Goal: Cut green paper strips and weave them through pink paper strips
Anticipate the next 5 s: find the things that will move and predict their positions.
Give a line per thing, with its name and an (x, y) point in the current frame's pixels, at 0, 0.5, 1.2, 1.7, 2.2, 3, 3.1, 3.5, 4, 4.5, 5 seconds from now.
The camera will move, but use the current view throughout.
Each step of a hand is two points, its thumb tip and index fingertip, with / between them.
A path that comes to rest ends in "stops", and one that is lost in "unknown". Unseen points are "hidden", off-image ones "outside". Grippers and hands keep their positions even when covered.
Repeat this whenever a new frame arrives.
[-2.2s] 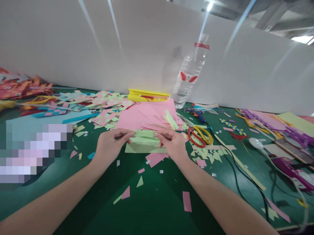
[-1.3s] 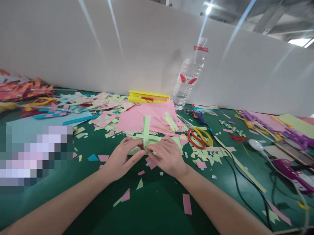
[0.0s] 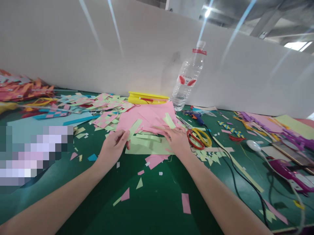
folded green paper strip: (134, 128) (135, 130) (136, 130) (144, 130) (149, 135) (149, 135) (150, 138) (147, 150) (146, 141) (143, 136) (149, 142)
folded pink paper strip: hidden hidden hidden hidden hidden hidden hidden hidden (172, 124) (177, 113) (171, 120)
pink paper strip: hidden hidden hidden hidden (177, 122) (170, 119) (169, 120) (154, 133) (148, 145) stops
short green paper strip: (170, 121) (171, 120) (161, 121) stops
left hand: (130, 131)/(129, 145) (131, 132)/(127, 145) (132, 134)/(129, 148) (138, 137)/(135, 147) (138, 138)/(136, 145) (138, 138)/(136, 145) (139, 139)/(137, 145) (141, 143)/(144, 144) (135, 135)/(139, 138) (131, 132)/(132, 136) (139, 138)/(138, 142)
right hand: (166, 133)/(164, 133) (173, 131)/(170, 131) (157, 143)/(152, 130) (175, 131)/(176, 130) (183, 123)/(183, 118) (177, 127)/(178, 114) (176, 128)/(176, 115) (166, 141)/(156, 132) (176, 127)/(174, 122) (177, 123)/(178, 125) (169, 127)/(168, 126)

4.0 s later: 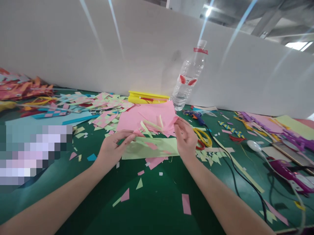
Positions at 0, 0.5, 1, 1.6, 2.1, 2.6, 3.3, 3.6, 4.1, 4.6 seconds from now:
folded green paper strip: (146, 141) (143, 137) (149, 142) (149, 144) (150, 148) (149, 147) (150, 145) (148, 147) (146, 142) (143, 140)
folded pink paper strip: (173, 124) (178, 112) (171, 120) (166, 126) (164, 121) (171, 122) (163, 134) (166, 133) (173, 130) (158, 147)
left hand: (135, 135)/(139, 138) (131, 132)/(132, 136) (139, 138)/(138, 142) (139, 139)/(139, 142) (140, 140)/(140, 145) (140, 141)/(140, 145) (140, 140)/(141, 142) (140, 140)/(138, 141) (135, 134)/(135, 134) (131, 131)/(132, 130)
right hand: (176, 127)/(174, 122) (177, 123)/(178, 125) (169, 127)/(168, 126) (166, 129)/(166, 128) (170, 127)/(169, 128) (171, 125)/(171, 127) (170, 128)/(173, 124) (173, 125)/(174, 124) (173, 125)/(174, 125) (163, 133)/(162, 131)

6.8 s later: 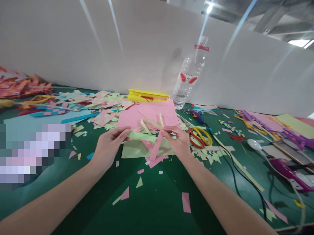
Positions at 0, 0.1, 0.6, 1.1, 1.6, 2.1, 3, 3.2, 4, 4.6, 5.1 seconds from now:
folded green paper strip: (143, 137) (143, 137) (150, 143) (154, 154) (147, 142) (149, 133) (150, 137) (157, 142) (151, 147) (151, 145) (151, 144)
folded pink paper strip: (156, 147) (156, 147) (151, 153) (141, 157) (137, 149) (134, 143) (138, 153) (139, 160) (139, 164) (139, 162) (138, 160)
left hand: (131, 129)/(130, 128) (131, 130)/(131, 128) (140, 135)/(138, 134) (147, 144)/(146, 143) (136, 134)/(134, 132) (134, 131)/(131, 126) (144, 139)/(141, 131) (145, 143)/(145, 139) (146, 145)/(147, 144) (145, 144)/(146, 144) (145, 142)/(143, 140)
right hand: (163, 132)/(162, 131) (162, 132)/(162, 131) (159, 135)/(158, 135) (151, 141)/(150, 142) (148, 145)/(148, 129) (156, 135)/(155, 136) (156, 135)/(156, 136) (155, 139)/(154, 129) (149, 143)/(149, 145) (151, 143)/(150, 144) (152, 141)/(151, 142)

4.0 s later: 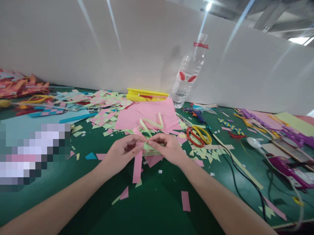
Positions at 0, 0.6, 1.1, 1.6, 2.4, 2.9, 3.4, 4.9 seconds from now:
folded green paper strip: (150, 146) (150, 145) (150, 143) (150, 142) (151, 141) (150, 141) (147, 138) (143, 126)
folded pink paper strip: (138, 163) (137, 162) (137, 159) (135, 156) (131, 154) (131, 154) (128, 152) (126, 145)
left hand: (144, 144)/(146, 143) (144, 143)/(145, 143) (144, 142)/(142, 140) (142, 140)/(140, 144) (141, 137)/(136, 143) (140, 137)/(136, 142) (135, 134)/(131, 139) (127, 127)/(126, 132)

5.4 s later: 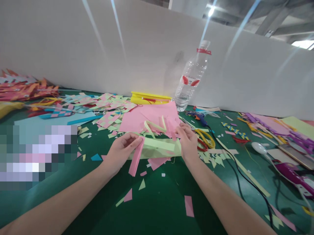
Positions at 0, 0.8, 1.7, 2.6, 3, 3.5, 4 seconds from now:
folded green paper strip: (159, 145) (164, 156) (156, 139) (154, 137) (155, 138) stops
folded pink paper strip: (136, 157) (141, 164) (135, 156) (132, 155) (132, 156) stops
folded pink paper strip: (172, 127) (165, 134) (174, 150) (171, 144) (172, 144) (173, 146) (176, 141)
left hand: (143, 138)/(141, 143) (149, 146)/(146, 152) (139, 136)/(139, 140) (138, 135)/(139, 139) (138, 135)/(139, 139) stops
right hand: (177, 127)/(176, 134) (181, 127)/(165, 128) (167, 134)/(170, 132) (172, 132)/(171, 132) (173, 131)/(172, 132) (170, 133)/(168, 132) (174, 131)/(172, 128)

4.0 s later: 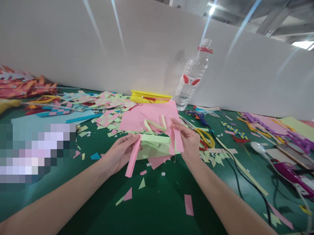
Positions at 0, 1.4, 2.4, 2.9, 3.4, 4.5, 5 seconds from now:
folded green paper strip: (156, 139) (157, 139) (154, 134) (153, 131) (150, 127) (157, 137) (160, 136)
folded pink paper strip: (133, 157) (133, 157) (132, 154) (134, 151) (133, 149) (138, 154) (144, 154)
folded pink paper strip: (176, 140) (164, 148) (162, 156) (157, 156) (153, 152) (156, 150) (151, 153)
left hand: (140, 135)/(139, 139) (140, 136)/(140, 140) (138, 134)/(138, 137) (135, 133)/(136, 135) (135, 130)/(134, 133) (141, 135)/(140, 140) (145, 138)/(141, 141)
right hand: (174, 130)/(172, 127) (171, 135)/(162, 131) (163, 139)/(161, 128) (166, 136)/(166, 132) (161, 138)/(155, 132) (156, 141)/(154, 137) (152, 146)/(150, 142)

